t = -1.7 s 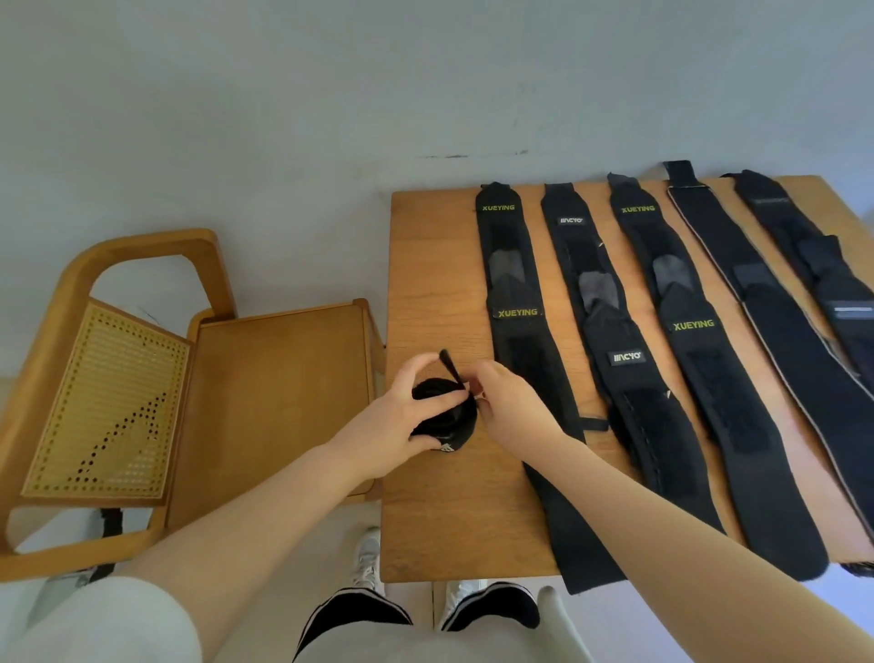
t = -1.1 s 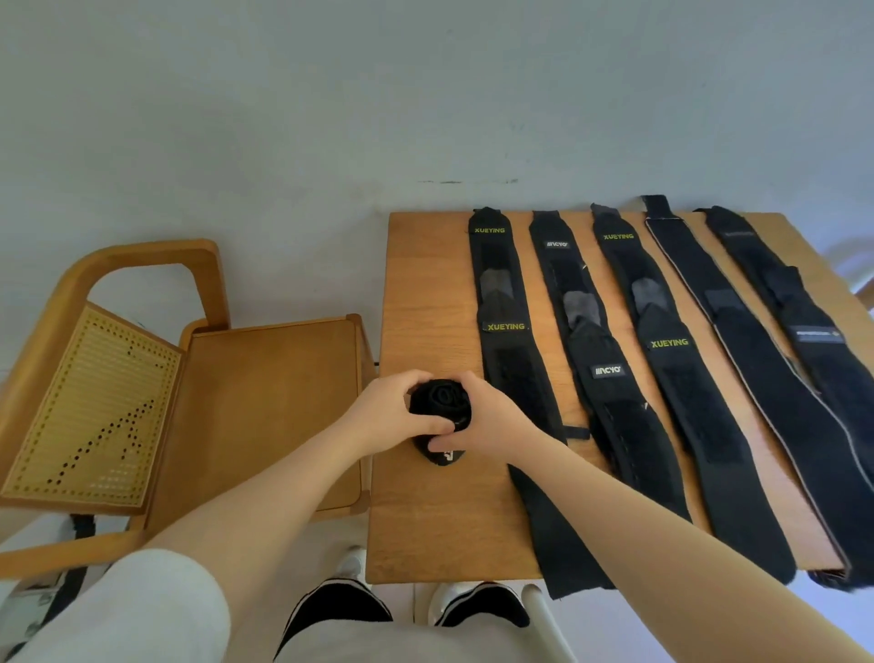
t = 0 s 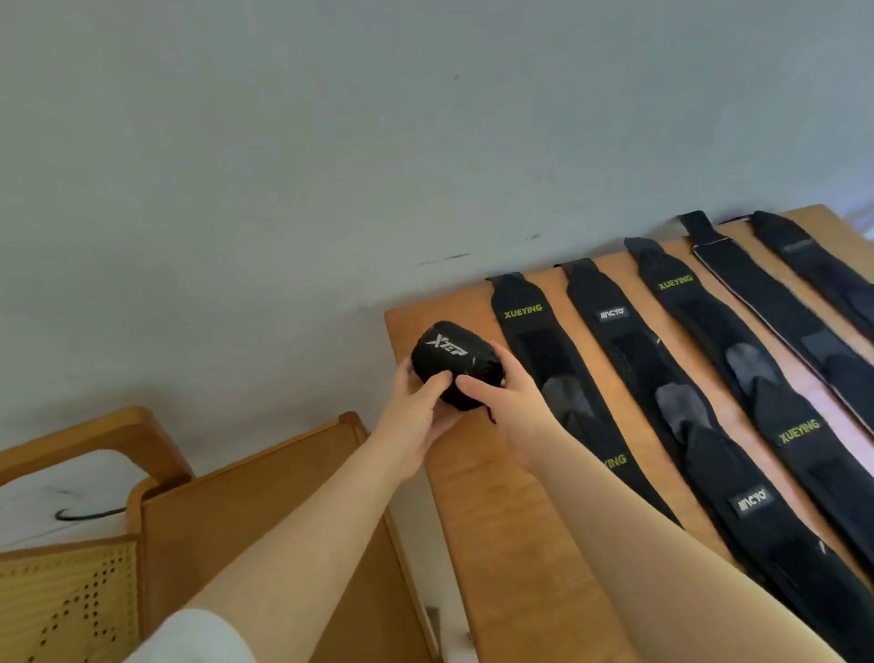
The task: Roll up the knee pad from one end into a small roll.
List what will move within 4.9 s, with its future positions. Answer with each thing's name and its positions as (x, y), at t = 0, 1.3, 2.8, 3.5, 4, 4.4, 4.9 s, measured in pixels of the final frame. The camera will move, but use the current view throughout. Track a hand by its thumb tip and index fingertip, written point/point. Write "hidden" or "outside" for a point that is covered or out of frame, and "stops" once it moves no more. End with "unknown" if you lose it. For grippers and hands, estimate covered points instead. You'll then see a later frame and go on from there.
black XTEP knee pad roll: (455, 364) (428, 291) stops
black XUEYING knee pad wraps: (590, 431) (575, 478) (555, 467) (582, 456) (593, 453) (575, 458) (582, 461)
left hand: (453, 374)/(429, 348) (610, 542)/(614, 498) (623, 550)/(572, 457) outside outside outside outside
right hand: (457, 380)/(480, 342) (623, 546)/(662, 495) (683, 550)/(649, 511) outside outside outside outside

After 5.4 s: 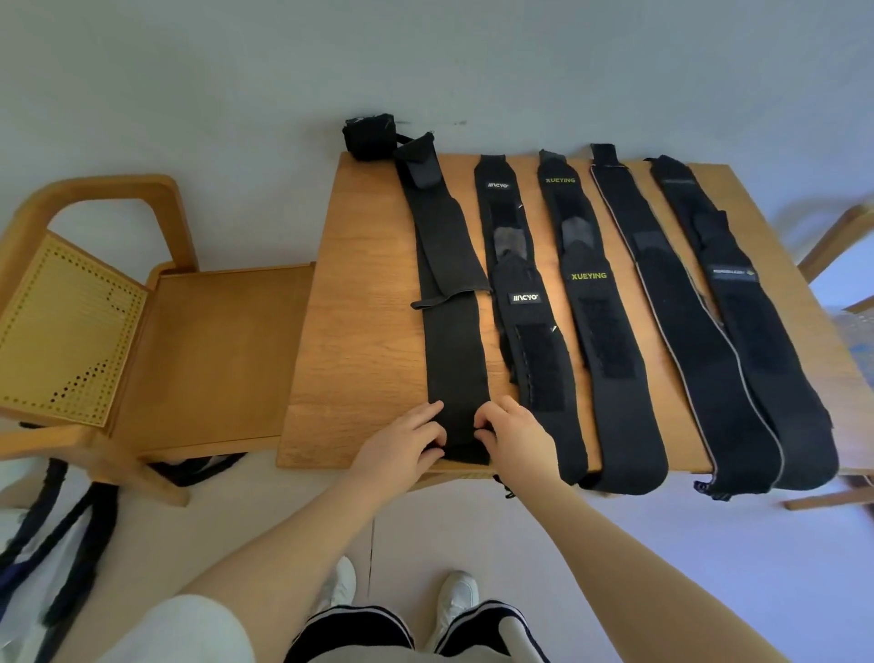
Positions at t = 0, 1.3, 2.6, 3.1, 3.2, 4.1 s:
black XUEYING knee pad wraps: (451, 301) (452, 297) (443, 284) (436, 273) (435, 272) (437, 255)
left hand: (443, 443)/(445, 436) (448, 416)/(449, 411) (440, 386)/(436, 374) (439, 386)/(444, 365) (436, 377)/(443, 362) (437, 357)/(443, 340)
right hand: (476, 419)/(475, 411) (480, 463)/(470, 436) (465, 409)/(462, 398) (456, 370)/(458, 356) (456, 368)/(458, 361) (445, 351)/(450, 348)

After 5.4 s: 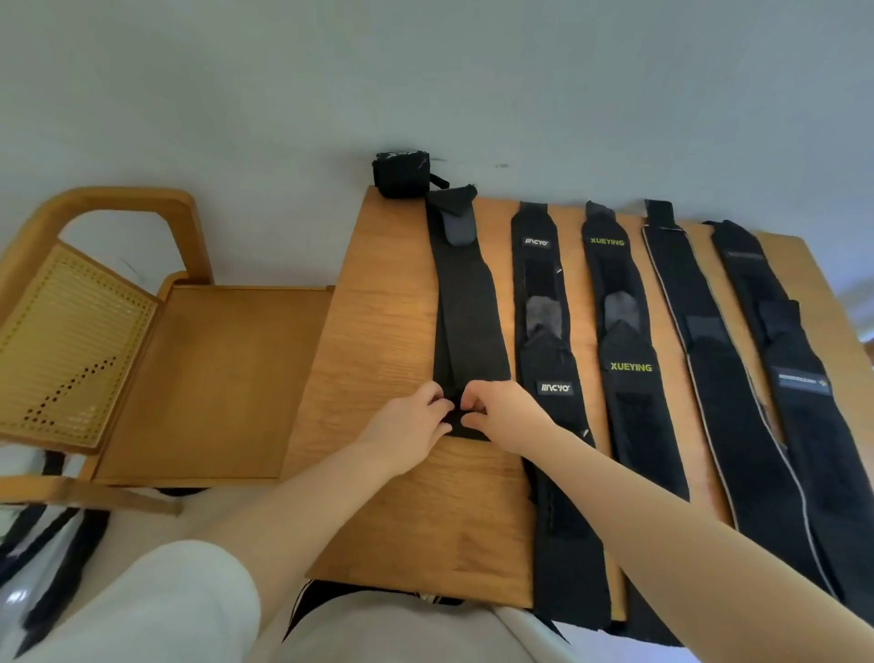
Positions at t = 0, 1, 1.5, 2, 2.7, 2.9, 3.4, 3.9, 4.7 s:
black XUEYING knee pad wraps: (468, 321) (464, 317) (459, 311) (460, 307) (459, 287) (461, 279) (464, 266) (453, 318) (448, 338)
left hand: (455, 415)/(458, 387) (453, 400)/(460, 386) (467, 391)/(461, 370) (460, 363)/(456, 356) (452, 338)/(447, 319) (450, 320)/(444, 305) (447, 305)/(446, 281) (456, 353)/(439, 345) (428, 380)/(433, 338)
right hand: (458, 412)/(458, 404) (465, 417)/(460, 386) (469, 389)/(466, 379) (472, 422)/(480, 394) (461, 367)/(467, 342) (452, 330)/(450, 308) (457, 320)/(458, 293) (460, 357)/(453, 339) (496, 387)/(468, 361)

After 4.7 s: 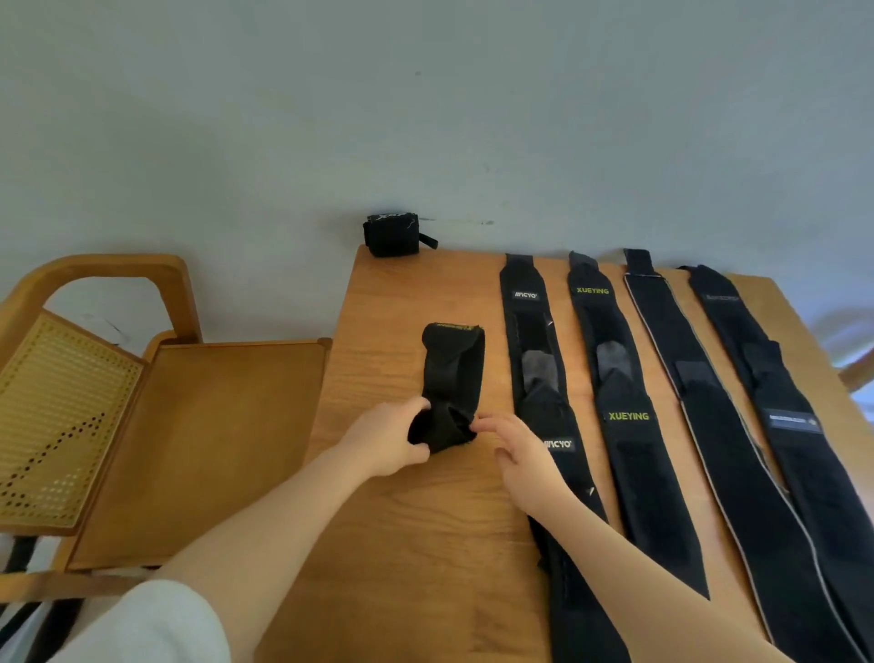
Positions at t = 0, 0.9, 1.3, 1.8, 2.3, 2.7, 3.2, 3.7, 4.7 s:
black XUEYING knee pad wraps: (448, 399) (377, 442) (368, 469) (371, 484) (363, 498) (359, 503) (372, 500) stops
left hand: (431, 443)/(432, 398) (377, 488)/(382, 433) (347, 486)/(351, 446) (345, 511)/(352, 465) (345, 524)/(353, 481) (344, 522)/(350, 476) (356, 516)/(353, 468) (355, 502)/(350, 451) (357, 504)/(354, 454)
right hand: (500, 447)/(469, 422) (376, 472)/(381, 451) (402, 496)/(403, 446) (396, 471)/(415, 420) (404, 469)/(396, 468) (401, 498)/(397, 482) (429, 519)/(423, 518) (418, 508)/(401, 481) (411, 511)/(405, 488)

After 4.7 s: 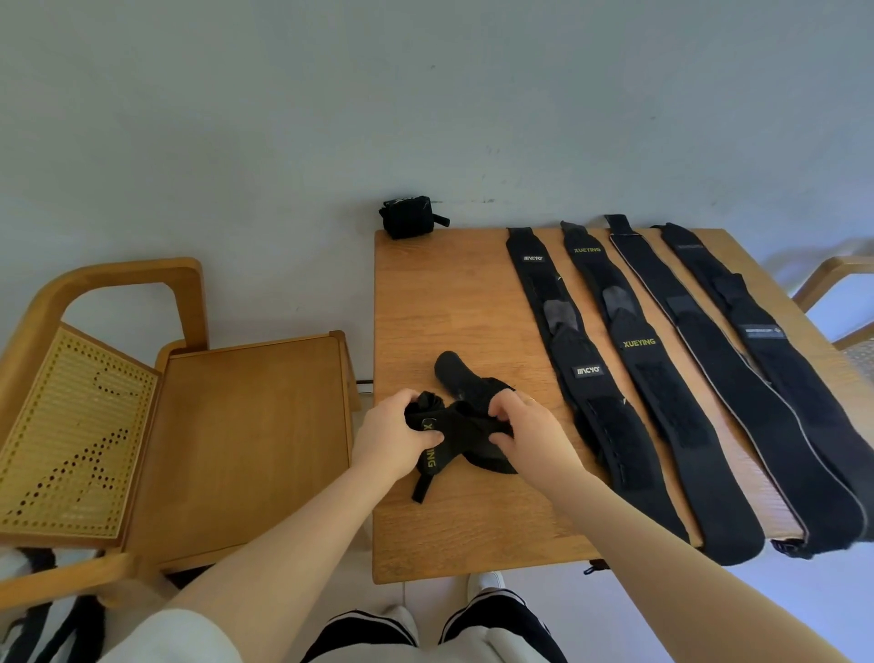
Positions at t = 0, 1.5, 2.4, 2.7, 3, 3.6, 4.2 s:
black XUEYING knee pad wraps: (457, 427) (430, 452) (440, 471) (434, 474) (443, 403) (422, 419) (427, 423)
left hand: (443, 430)/(429, 393) (410, 468)/(405, 435) (424, 483)/(415, 453) (415, 486)/(411, 456) (427, 428)/(422, 392) (408, 438)/(410, 402) (410, 439)/(419, 407)
right hand: (490, 428)/(482, 410) (458, 433)/(458, 433) (458, 463)/(457, 456) (462, 474)/(454, 475) (490, 417)/(477, 407) (470, 446)/(424, 408) (445, 434)/(459, 432)

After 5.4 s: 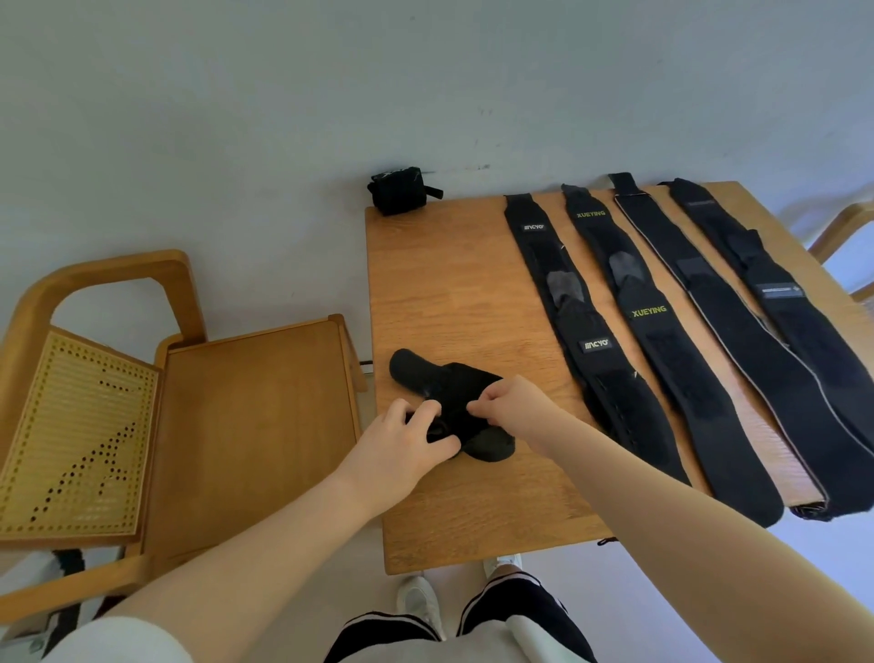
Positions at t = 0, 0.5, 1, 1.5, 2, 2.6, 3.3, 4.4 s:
black XUEYING knee pad wraps: (453, 413) (451, 409) (435, 390) (444, 415) (449, 424) (475, 361) (566, 329) (599, 311)
left hand: (405, 466)/(444, 439) (417, 451)/(429, 445) (428, 406)/(439, 373) (446, 444)/(454, 415) (449, 454)/(469, 402) (472, 364)/(462, 311) (548, 317)/(541, 289) (602, 314)/(583, 289)
right hand: (467, 402)/(474, 418) (489, 357)/(495, 372) (441, 416)/(438, 392) (457, 407)/(453, 403) (463, 410)/(472, 387) (488, 382)/(477, 318) (580, 318)/(580, 269) (602, 322)/(601, 264)

